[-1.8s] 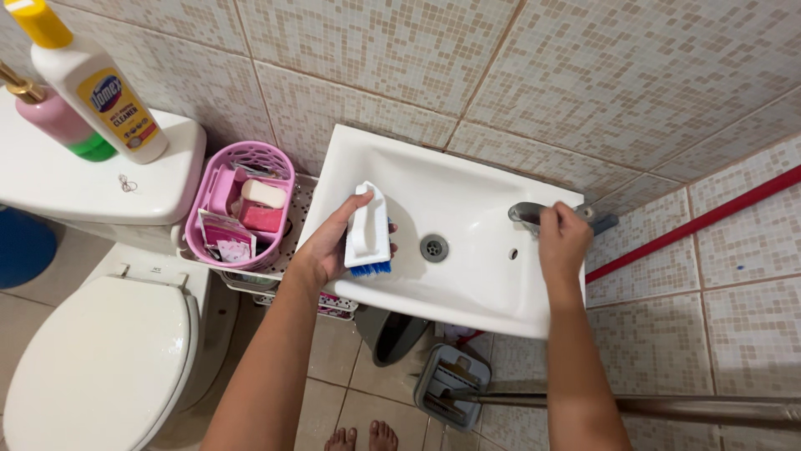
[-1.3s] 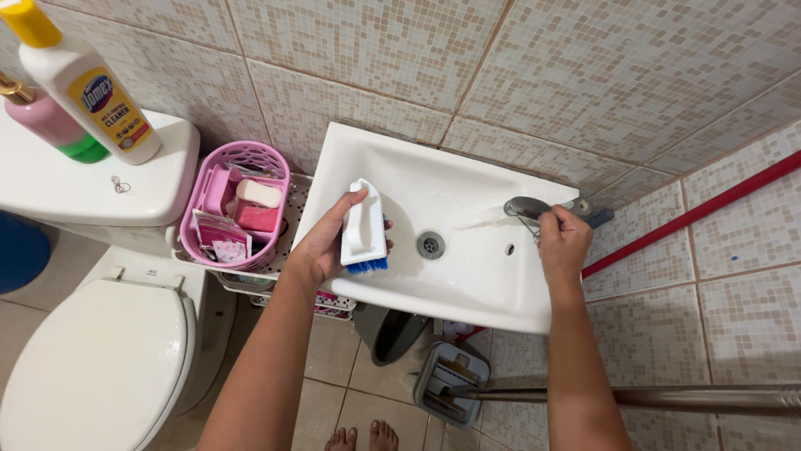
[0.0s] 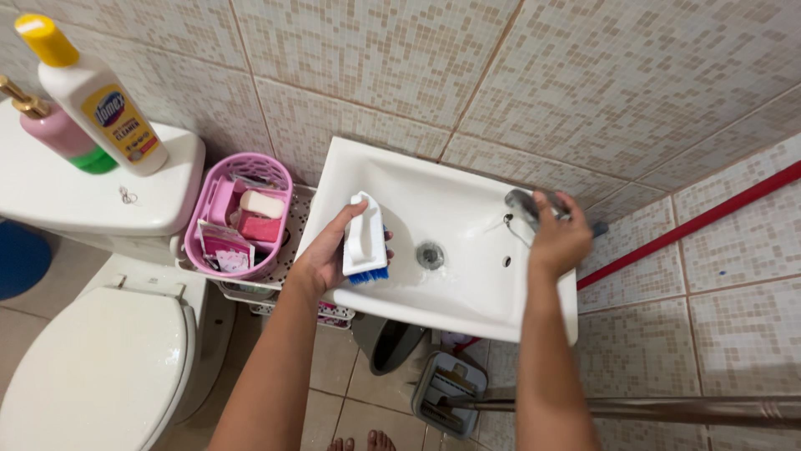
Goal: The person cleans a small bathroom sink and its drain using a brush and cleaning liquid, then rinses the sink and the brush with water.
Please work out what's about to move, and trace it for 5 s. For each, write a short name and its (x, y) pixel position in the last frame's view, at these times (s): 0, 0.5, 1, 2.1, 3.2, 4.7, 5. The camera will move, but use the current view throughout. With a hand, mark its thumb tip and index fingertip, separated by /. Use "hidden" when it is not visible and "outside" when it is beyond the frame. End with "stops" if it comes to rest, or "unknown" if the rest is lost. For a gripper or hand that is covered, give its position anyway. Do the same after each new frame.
white scrub brush with blue bristles: (365, 239) (369, 239) (305, 224) (20, 226) (389, 255) (398, 269) (396, 266)
white cleaner bottle with yellow cap: (105, 108) (105, 108) (105, 108) (83, 86) (447, 216) (454, 213) (439, 207)
left hand: (362, 200)/(379, 217) (366, 208)/(379, 216) (285, 196)/(317, 198) outside/(26, 207) (368, 224)/(413, 234) (371, 236)/(413, 238) (373, 227)/(409, 243)
right hand: (535, 196)/(558, 196) (575, 291)/(582, 285) (412, 196)/(421, 178) (47, 105)/(99, 61) (428, 227)/(443, 189) (491, 125)/(455, 161) (413, 238)/(436, 171)

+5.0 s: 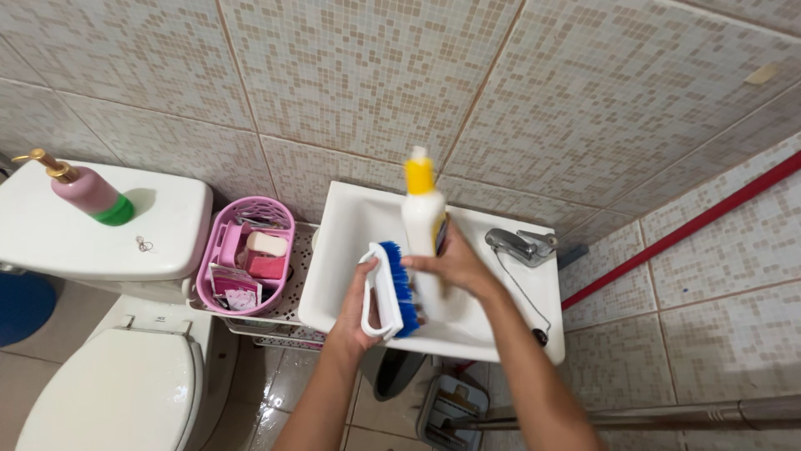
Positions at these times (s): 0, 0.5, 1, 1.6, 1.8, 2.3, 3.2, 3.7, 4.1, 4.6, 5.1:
white scrub brush with blue bristles: (390, 291) (361, 280) (361, 280) (364, 278) (368, 277) (295, 268) (142, 259) (363, 252) (437, 299) (439, 286) (449, 290)
white cleaner bottle with yellow cap: (424, 238) (494, 289) (488, 287) (491, 289) (488, 280) (326, 174) (127, 177) (132, 183) stops
left hand: (369, 257)/(401, 269) (341, 253)/(360, 259) (342, 251)/(361, 260) (345, 250)/(366, 260) (347, 250)/(367, 259) (281, 241)/(306, 244) (124, 234)/(140, 236) (330, 252)/(345, 239) (397, 297)/(387, 270) (401, 300)/(396, 270) (397, 299)/(404, 271)
right hand: (403, 265)/(422, 206) (474, 319)/(488, 275) (469, 314)/(481, 271) (472, 318)/(481, 270) (464, 298)/(488, 258) (320, 186)/(336, 164) (142, 201)/(165, 151) (360, 286)/(380, 225) (429, 309)/(429, 269) (423, 289)/(436, 244) (435, 291)/(445, 254)

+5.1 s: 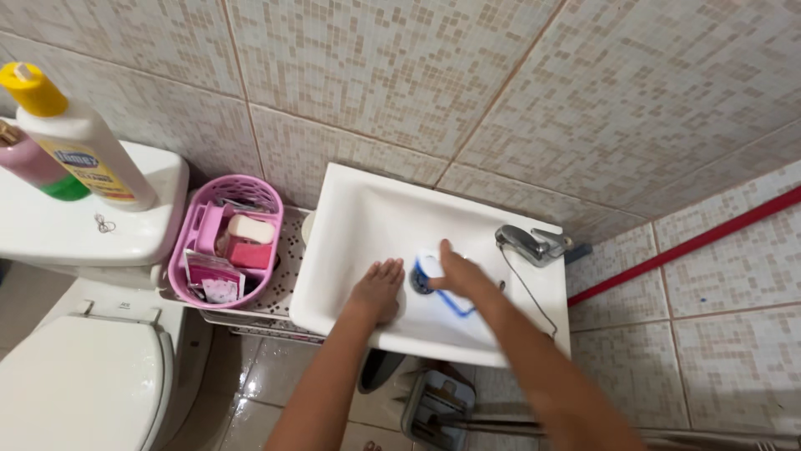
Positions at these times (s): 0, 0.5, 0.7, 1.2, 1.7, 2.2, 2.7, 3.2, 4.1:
white scrub brush with blue bristles: (447, 286) (443, 276) (430, 288) (447, 279) (458, 271) (463, 280) (461, 309) (452, 293) (447, 287)
left hand: (391, 293)/(399, 263) (393, 295)/(398, 261) (394, 296)/(394, 260) (397, 298)/(403, 274) (399, 292)/(412, 275) (403, 292)/(412, 285) (391, 285)/(393, 260) stops
right hand: (432, 286)/(445, 247) (429, 280)/(444, 241) (416, 295)/(427, 253) (430, 282)/(441, 241) (439, 275)/(450, 236) (449, 279)/(450, 246) (446, 314)/(434, 259) (433, 299)/(436, 255) (418, 282)/(438, 239)

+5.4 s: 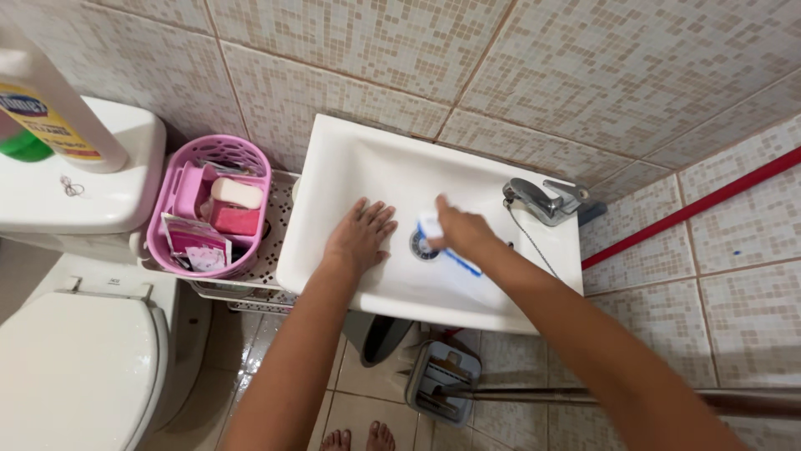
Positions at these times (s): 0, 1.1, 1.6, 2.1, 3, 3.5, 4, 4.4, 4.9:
white scrub brush with blue bristles: (449, 247) (438, 251) (436, 255) (436, 256) (456, 243) (458, 251) (465, 254) (449, 246) (447, 250)
right hand: (429, 245)/(441, 200) (415, 241)/(448, 200) (412, 253)/(428, 213) (412, 255)/(425, 221) (431, 233)/(453, 193) (436, 243)/(457, 215) (442, 245)/(464, 217) (427, 239)/(451, 206) (421, 241)/(445, 209)

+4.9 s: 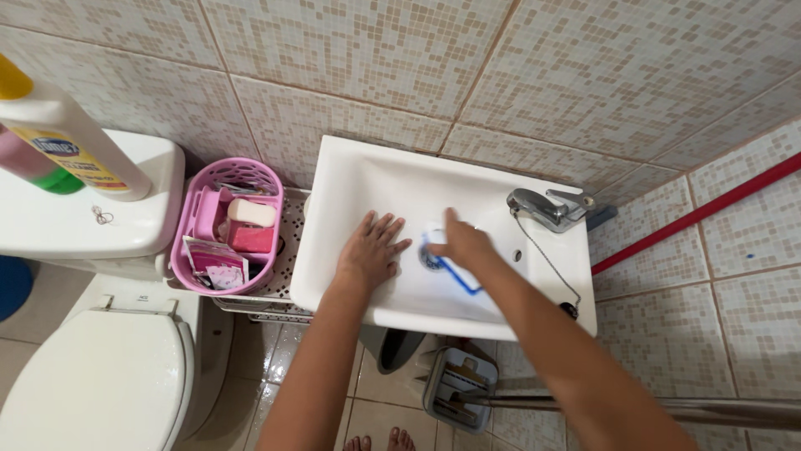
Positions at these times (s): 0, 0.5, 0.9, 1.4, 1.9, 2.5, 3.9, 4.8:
white scrub brush with blue bristles: (453, 259) (459, 256) (449, 261) (452, 260) (457, 260) (444, 276) (455, 270) (464, 274)
left hand: (397, 267)/(408, 238) (399, 267)/(410, 237) (399, 267)/(410, 238) (402, 269)/(414, 240) (405, 263)/(417, 240) (394, 251)/(404, 221) (394, 266)/(402, 235) (394, 269)/(403, 237)
right hand: (427, 251)/(449, 219) (434, 246)/(459, 219) (421, 251)/(444, 221) (425, 248)/(449, 223) (433, 241)/(464, 224) (420, 267)/(436, 228) (430, 272)/(439, 226) (436, 272)/(447, 237)

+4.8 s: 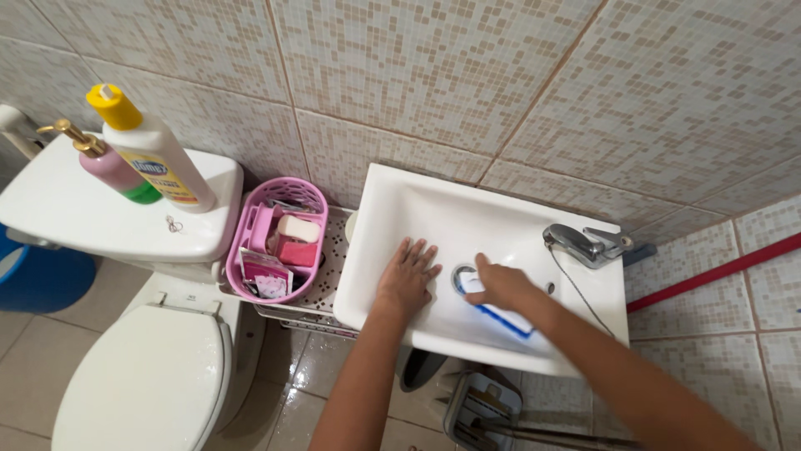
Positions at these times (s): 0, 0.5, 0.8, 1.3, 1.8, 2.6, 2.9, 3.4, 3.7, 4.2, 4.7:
white scrub brush with blue bristles: (497, 306) (504, 300) (482, 304) (493, 291) (506, 286) (509, 264) (505, 264) (510, 267) (507, 268) (465, 235) (256, 286)
left hand: (428, 295)/(439, 264) (428, 296)/(438, 268) (431, 296)/(442, 268) (502, 271)/(495, 269) (542, 292)/(502, 255) (518, 249)/(513, 228) (516, 244)/(512, 227) (527, 244)/(516, 248) (517, 244)/(515, 256) (464, 226)/(460, 211) (245, 285)/(248, 280)
right hand: (469, 301)/(482, 267) (477, 295)/(488, 261) (454, 298)/(472, 268) (500, 257)/(507, 252) (596, 236)/(597, 250) (540, 241)/(519, 238) (536, 239)/(516, 239) (545, 271)/(534, 262) (530, 225)/(523, 229) (479, 232)/(474, 231) (265, 298)/(272, 290)

